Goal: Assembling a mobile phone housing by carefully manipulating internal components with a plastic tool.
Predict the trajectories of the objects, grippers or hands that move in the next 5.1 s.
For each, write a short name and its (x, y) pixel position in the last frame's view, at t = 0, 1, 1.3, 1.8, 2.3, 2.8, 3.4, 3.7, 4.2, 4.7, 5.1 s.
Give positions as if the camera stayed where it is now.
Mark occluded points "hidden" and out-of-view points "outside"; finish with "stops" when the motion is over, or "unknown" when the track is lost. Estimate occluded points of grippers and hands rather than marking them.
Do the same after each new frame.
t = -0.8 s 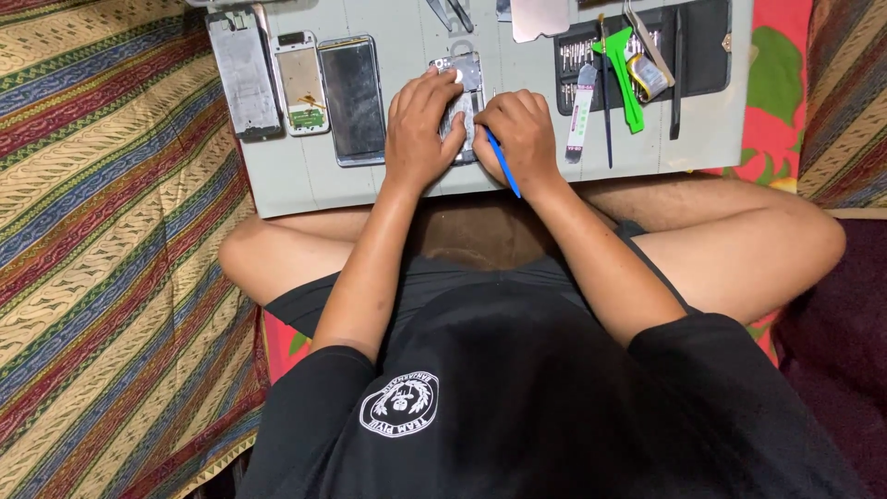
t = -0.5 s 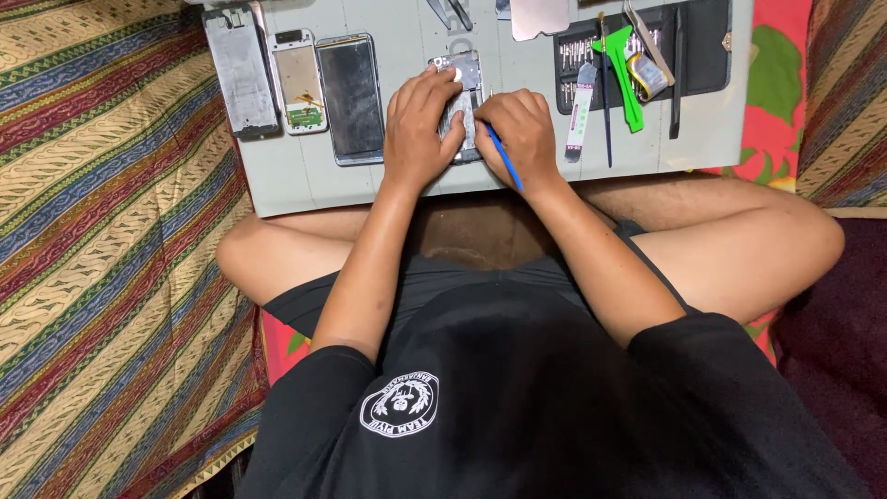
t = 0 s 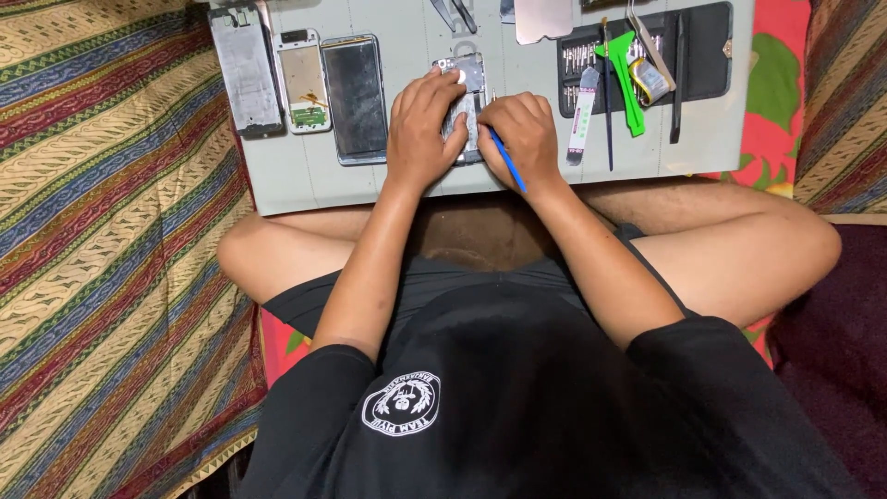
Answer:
blue plastic pry tool: (507, 159) (507, 156) (508, 155) (510, 153) (513, 153) (514, 149) (512, 149) (512, 149) (514, 145) stops

